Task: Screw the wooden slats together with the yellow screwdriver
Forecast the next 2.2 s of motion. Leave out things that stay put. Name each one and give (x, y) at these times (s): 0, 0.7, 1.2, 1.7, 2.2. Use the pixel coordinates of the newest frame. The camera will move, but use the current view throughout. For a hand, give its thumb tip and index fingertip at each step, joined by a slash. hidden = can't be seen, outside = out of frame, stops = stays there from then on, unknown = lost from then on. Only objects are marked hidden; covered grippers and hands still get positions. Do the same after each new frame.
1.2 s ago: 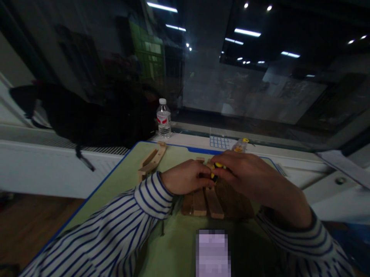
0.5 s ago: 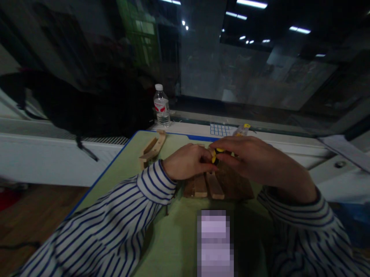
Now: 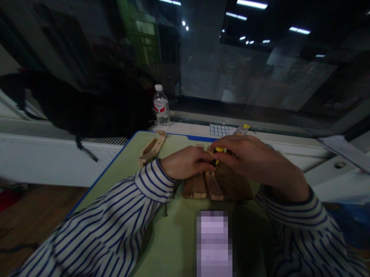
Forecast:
left hand: (214, 169)/(216, 169) (217, 171)/(213, 167) (215, 169)/(209, 170) (216, 171)/(210, 171) (206, 165)/(209, 167)
right hand: (214, 156)/(212, 155) (212, 157)/(210, 154) (226, 157)/(209, 155) (221, 157)/(211, 158) (219, 157)/(209, 158)

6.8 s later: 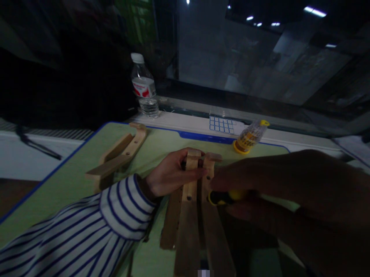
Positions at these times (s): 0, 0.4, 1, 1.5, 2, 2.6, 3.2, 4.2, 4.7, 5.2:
yellow and black screwdriver: (225, 197) (227, 196) (227, 195) (226, 180) (226, 174) (225, 179) (229, 181) (230, 183) (229, 181) (229, 179)
left hand: (209, 174)/(209, 160) (209, 173)/(211, 160) (189, 175)/(194, 172) (233, 210)/(221, 193) (222, 200)/(216, 191) (227, 204)/(215, 193) (219, 204)/(221, 200) (224, 200)/(212, 193) (219, 199)/(218, 200) (227, 204)/(217, 195)
right hand: (248, 210)/(216, 193) (246, 210)/(223, 178) (236, 204)/(211, 207) (228, 195)/(217, 191) (224, 195)/(219, 179) (246, 192)/(212, 185) (229, 196)/(238, 194) (248, 200)/(221, 197) (231, 190)/(220, 176) (226, 191)/(224, 173)

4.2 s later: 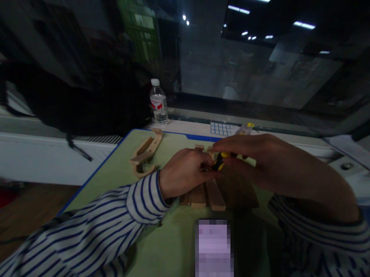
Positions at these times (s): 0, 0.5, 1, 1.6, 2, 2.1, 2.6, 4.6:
left hand: (219, 174)/(212, 173) (216, 173)/(216, 177) (220, 175)/(214, 172) (217, 173)/(213, 173) (215, 174)/(222, 173) (214, 174)/(225, 173) (218, 176)/(221, 171) (217, 174)/(213, 173)
right hand: (228, 162)/(214, 161) (220, 160)/(215, 156) (217, 159)/(218, 154) (225, 164)/(213, 168) (216, 161)/(212, 162) (215, 161)/(212, 161) (214, 162)/(215, 162) (221, 161)/(209, 155)

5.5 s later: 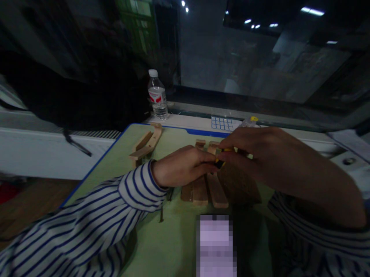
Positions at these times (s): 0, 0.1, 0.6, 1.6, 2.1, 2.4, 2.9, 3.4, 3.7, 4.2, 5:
left hand: (216, 169)/(223, 172) (216, 169)/(225, 172) (218, 170)/(220, 168) (218, 169)/(222, 167) (217, 169)/(226, 164) (217, 169)/(228, 167) (218, 170)/(218, 169) unknown
right hand: (221, 157)/(218, 153) (221, 158)/(219, 153) (219, 157)/(221, 153) (230, 159)/(214, 154) (225, 158)/(219, 153) (221, 161)/(220, 156) (221, 162)/(216, 152) (229, 160)/(214, 157) (228, 159)/(216, 155) (228, 155)/(217, 150) (223, 155)/(216, 146)

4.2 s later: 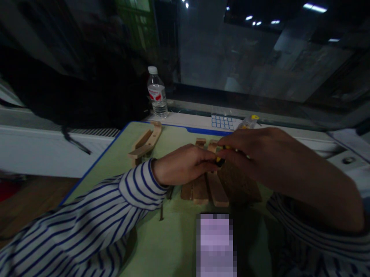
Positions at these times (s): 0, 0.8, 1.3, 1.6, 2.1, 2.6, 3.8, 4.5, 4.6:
left hand: (216, 167)/(219, 169) (219, 169)/(218, 166) (216, 167)/(212, 168) (218, 168)/(214, 168) (216, 168)/(217, 169) (215, 167)/(218, 169) (217, 167)/(214, 167) (214, 167)/(217, 167) (214, 167)/(219, 168)
right hand: (227, 154)/(216, 148) (222, 153)/(216, 144) (228, 155)/(219, 153) (232, 156)/(217, 157) (228, 154)/(218, 151) (229, 153)/(217, 147) (229, 157)/(214, 158) (227, 155)/(214, 155) (227, 155)/(215, 154)

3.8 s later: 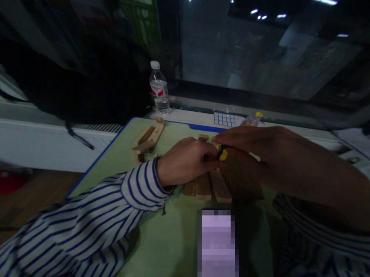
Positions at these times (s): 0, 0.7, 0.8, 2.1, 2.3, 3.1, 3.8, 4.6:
left hand: (221, 164)/(218, 164) (219, 164)/(222, 165) (219, 164)/(223, 165) (209, 165)/(213, 165) (208, 163)/(208, 165) (217, 206)/(215, 195) stops
right hand: (236, 154)/(220, 154) (233, 152)/(219, 151) (233, 152)/(221, 151) (227, 157)/(206, 146) (233, 162)/(205, 144) (232, 164)/(218, 168) (232, 160)/(221, 166) (224, 157)/(221, 159)

